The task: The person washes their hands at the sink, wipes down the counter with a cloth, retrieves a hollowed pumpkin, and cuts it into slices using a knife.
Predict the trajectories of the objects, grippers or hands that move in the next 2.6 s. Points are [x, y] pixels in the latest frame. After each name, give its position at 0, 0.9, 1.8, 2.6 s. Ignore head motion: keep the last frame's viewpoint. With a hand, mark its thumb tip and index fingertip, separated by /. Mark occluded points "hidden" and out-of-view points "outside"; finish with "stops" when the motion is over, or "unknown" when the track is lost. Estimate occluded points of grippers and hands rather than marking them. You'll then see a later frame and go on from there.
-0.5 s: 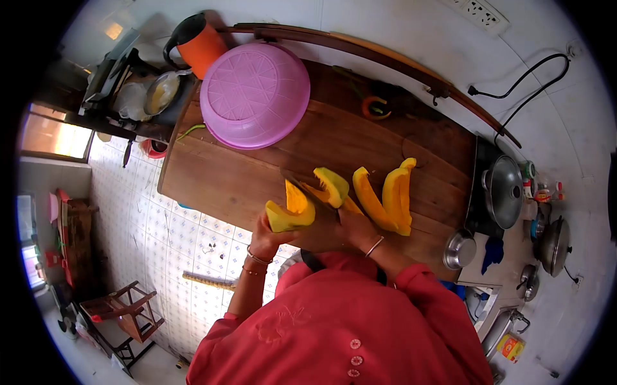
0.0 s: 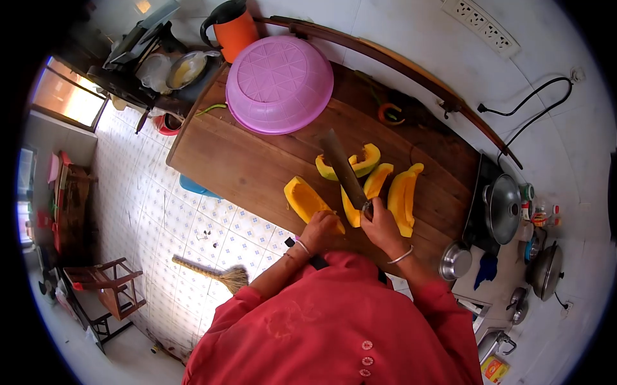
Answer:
kitchen cleaver: [346, 175] [316, 192] [297, 190] [299, 192]
left hand: [334, 233]/[337, 218] [285, 193]/[279, 188] [285, 189]/[279, 185] [286, 188]/[280, 186]
right hand: [363, 214]/[370, 206] [342, 231]/[349, 219] [320, 226]/[325, 217] [317, 228]/[323, 215]

